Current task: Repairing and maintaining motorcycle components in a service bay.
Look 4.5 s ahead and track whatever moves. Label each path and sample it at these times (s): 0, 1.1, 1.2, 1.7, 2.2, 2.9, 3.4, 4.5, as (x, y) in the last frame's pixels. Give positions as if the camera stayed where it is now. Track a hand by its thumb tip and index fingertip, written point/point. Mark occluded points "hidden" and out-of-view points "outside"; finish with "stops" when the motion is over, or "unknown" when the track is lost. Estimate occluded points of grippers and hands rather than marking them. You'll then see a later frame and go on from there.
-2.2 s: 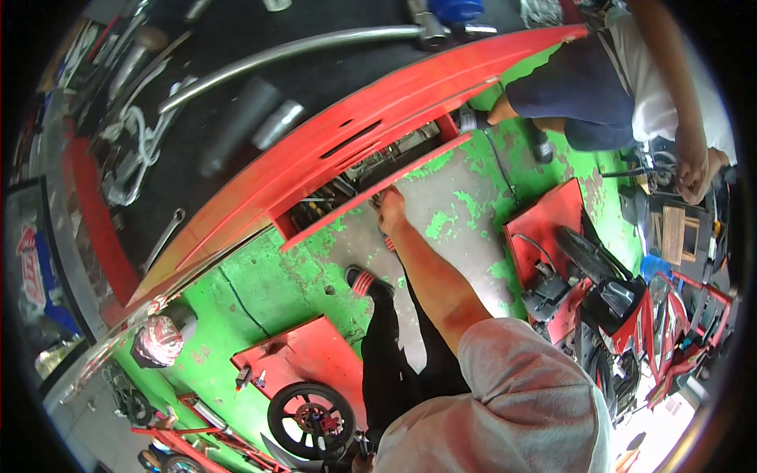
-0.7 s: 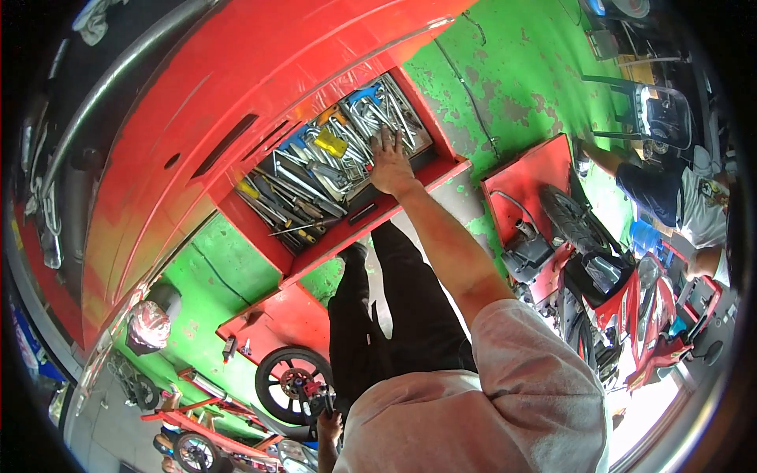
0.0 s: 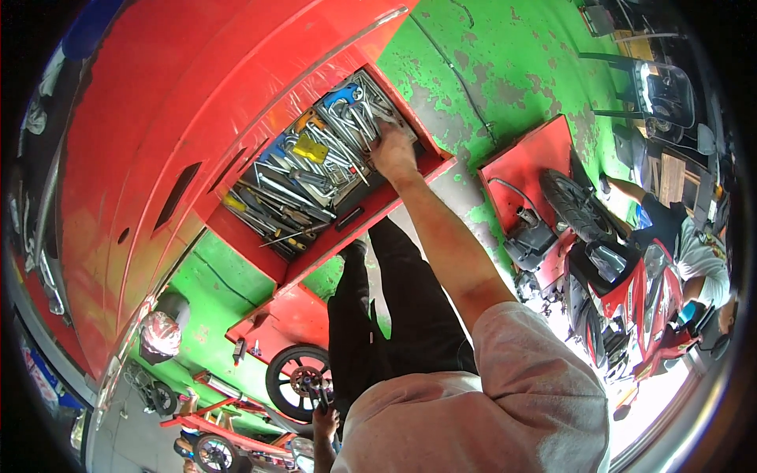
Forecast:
ball-peen hammer with teal handle: (322, 400) (318, 396) (316, 396) (311, 391) (319, 394) (324, 396) (320, 392) (357, 392)
left hand: (335, 404)/(333, 405) (332, 399)/(329, 402) (330, 398)/(328, 401) (323, 395)/(320, 398) (331, 397)/(329, 399) (336, 398)/(335, 398) (334, 394)/(332, 396) (369, 395)/(369, 398)
right hand: (373, 143)/(378, 118) (379, 134)/(387, 123) (375, 138)/(377, 126) (366, 147)/(372, 116) (370, 148)/(375, 114) (383, 158)/(381, 125) (389, 136)/(389, 132) (393, 127)/(393, 121)

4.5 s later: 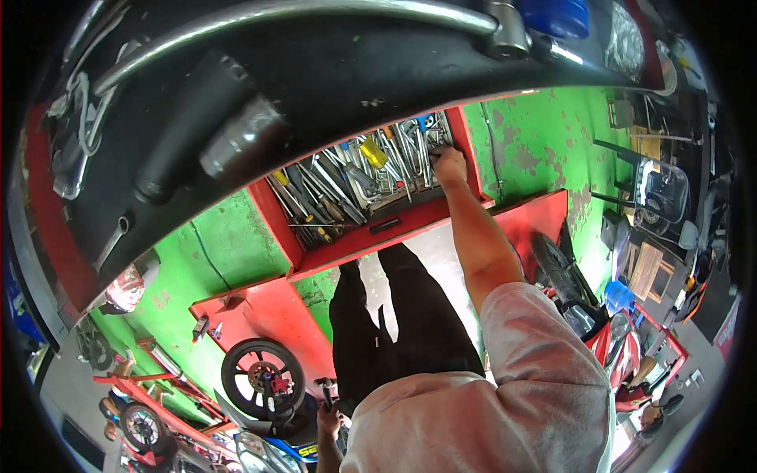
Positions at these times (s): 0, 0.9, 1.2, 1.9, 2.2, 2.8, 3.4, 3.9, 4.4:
ball-peen hammer with teal handle: (326, 396) (401, 343) (429, 317) (493, 252) (471, 314) (426, 434) (385, 451) (388, 439) (407, 420)
long-nose pliers with teal grips: hidden hidden hidden hidden hidden hidden hidden (359, 414) (357, 397)
small thin metal punch: (435, 154) (301, 235) (250, 268) (293, 271) (314, 336) (356, 437) (383, 448) hidden hidden
left hand: (338, 402)/(337, 404) (407, 340)/(413, 341) (433, 316)/(440, 314) (494, 245)/(501, 240) (470, 312)/(476, 303) (423, 434)/(423, 431) (384, 452)/(384, 449) (387, 441)/(388, 439) (403, 422)/(406, 420)
right hand: (434, 157)/(434, 152) (296, 231)/(282, 228) (247, 268)/(242, 273) (298, 273)/(296, 276) (314, 339)/(313, 336) (354, 439)/(355, 437) (384, 451)/(386, 447) (382, 415)/(380, 409) (369, 381)/(356, 380)

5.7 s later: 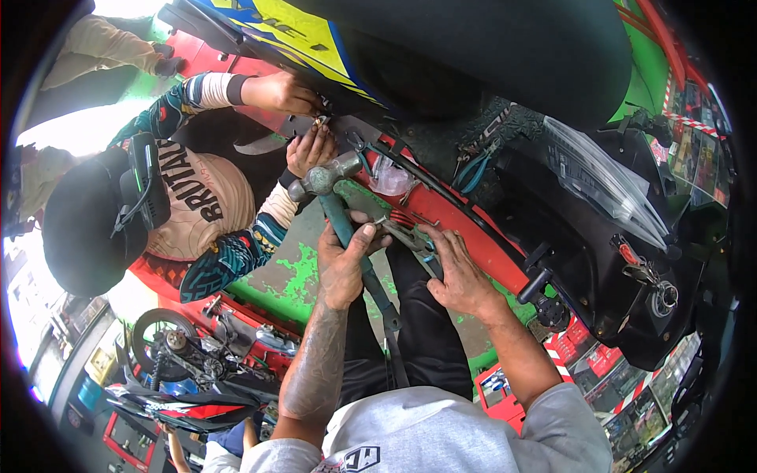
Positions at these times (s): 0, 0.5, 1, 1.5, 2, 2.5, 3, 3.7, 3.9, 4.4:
ball-peen hammer with teal handle: (347, 234) (350, 242) (310, 250) (274, 184) (281, 163) (279, 149) (271, 166) (262, 182) (255, 178) (258, 172)
long-nose pliers with teal grips: (416, 246) (418, 249) (376, 159) (351, 129) (351, 129) (335, 145) (321, 155) (316, 168) (303, 164) (315, 155)
small thin metal punch: (378, 221) (381, 227) (346, 136) (321, 112) (317, 115) hidden hidden hidden hidden (307, 112)
left hand: (367, 226)/(362, 219) (372, 232)/(365, 224) (317, 248)/(316, 236) (274, 187)/(276, 175) (282, 172)/(279, 145) (281, 159)/(281, 137) (274, 167)/(275, 143) (264, 188)/(268, 165) (258, 183)/(257, 158) (262, 174)/(260, 149)
right hand: (437, 276)/(429, 229) (439, 275)/(432, 237) (404, 185)/(409, 157) (386, 143)/(380, 118) (384, 138)/(376, 116) (356, 165)/(365, 147) (333, 173)/(359, 156) (307, 186)/(321, 172) (293, 190)/(308, 174) (300, 180)/(322, 158)

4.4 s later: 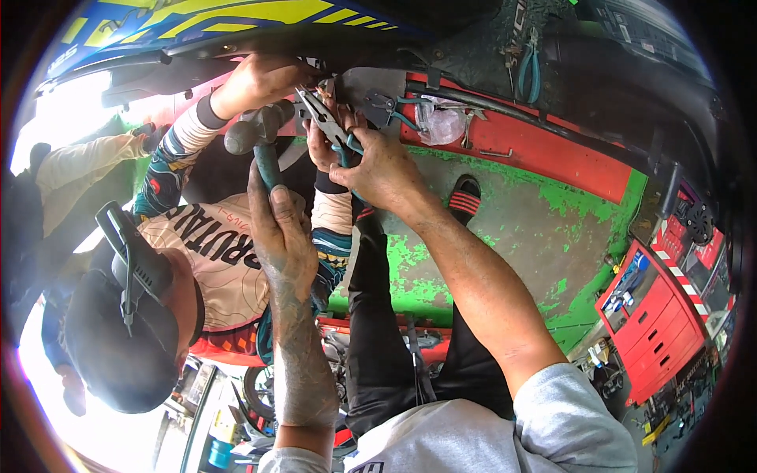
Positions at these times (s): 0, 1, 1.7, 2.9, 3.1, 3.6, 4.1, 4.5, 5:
ball-peen hammer with teal handle: (273, 187) (272, 170) (279, 167) (284, 165) (263, 180) (264, 198) (279, 181) (280, 179) (284, 176)
left hand: (278, 187)/(264, 160) (278, 171)/(263, 144) (285, 170)/(270, 142) (289, 166)/(274, 141) (279, 174)/(258, 147) (271, 196)/(249, 166) (285, 186)/(267, 157) (286, 183)/(270, 156) (290, 180)/(276, 154)
right hand: (335, 170)/(350, 133) (339, 171)/(353, 144) (339, 172)/(354, 147) (341, 175)/(352, 145) (344, 174)/(353, 146) (342, 177)/(355, 150) (347, 176)/(361, 153) stops

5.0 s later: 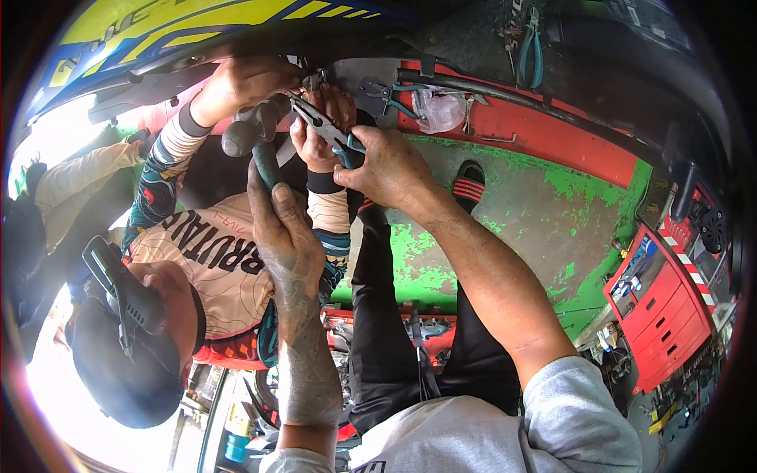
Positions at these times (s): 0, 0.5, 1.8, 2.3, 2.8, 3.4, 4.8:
ball-peen hammer with teal handle: (271, 182) (276, 177) (282, 178) (275, 182) (309, 222) (435, 299) (374, 109)
long-nose pliers with teal grips: (330, 132) (331, 132) (333, 141) (332, 138) (399, 236) (490, 325) (527, 266)
small thin metal punch: hidden hidden (294, 110) (291, 100) hidden hidden (510, 233)
left hand: (277, 187)/(261, 160) (282, 184)/(265, 158) (283, 180)/(265, 153) (283, 186)/(273, 168) (350, 212)/(320, 202) (467, 305)/(447, 280) (345, 92)/(347, 95)
right hand: (341, 175)/(355, 148) (341, 176)/(352, 146) (344, 179)/(355, 155) (342, 175)/(355, 150) (404, 269)/(414, 250) (485, 346)/(488, 325) (515, 284)/(526, 268)

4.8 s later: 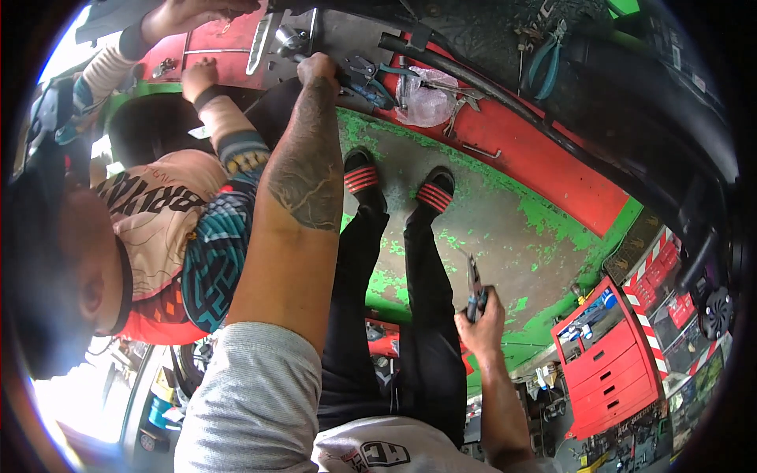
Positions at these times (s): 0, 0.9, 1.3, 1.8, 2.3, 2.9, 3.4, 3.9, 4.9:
ball-peen hammer with teal handle: (343, 80) (331, 89) (358, 141) (355, 83) (361, 88) stops
long-nose pliers with teal grips: (475, 293) (429, 302) (431, 299) (447, 299) (458, 299) (442, 293) stops
small thin metal punch: (464, 252) (409, 271) (406, 268) (421, 269) (436, 272) (415, 261) stops
shiny metal socket tool: (290, 39) (290, 39) (290, 39) (290, 39) (274, 41) hidden hidden (249, 31) (256, 32)
left hand: (320, 58)/(321, 62) (325, 69)/(335, 74) (358, 103)/(363, 110) (361, 70)/(343, 70) (312, 18)/(305, 15) (308, 33)/(295, 25) (301, 51)/(285, 40) (288, 46)/(279, 34) (278, 48)/(273, 41)
right hand: (457, 310)/(473, 295) (424, 322)/(442, 303) (429, 318)/(444, 300) (443, 317)/(458, 301) (452, 315)/(470, 296) (439, 312)/(455, 293) stops

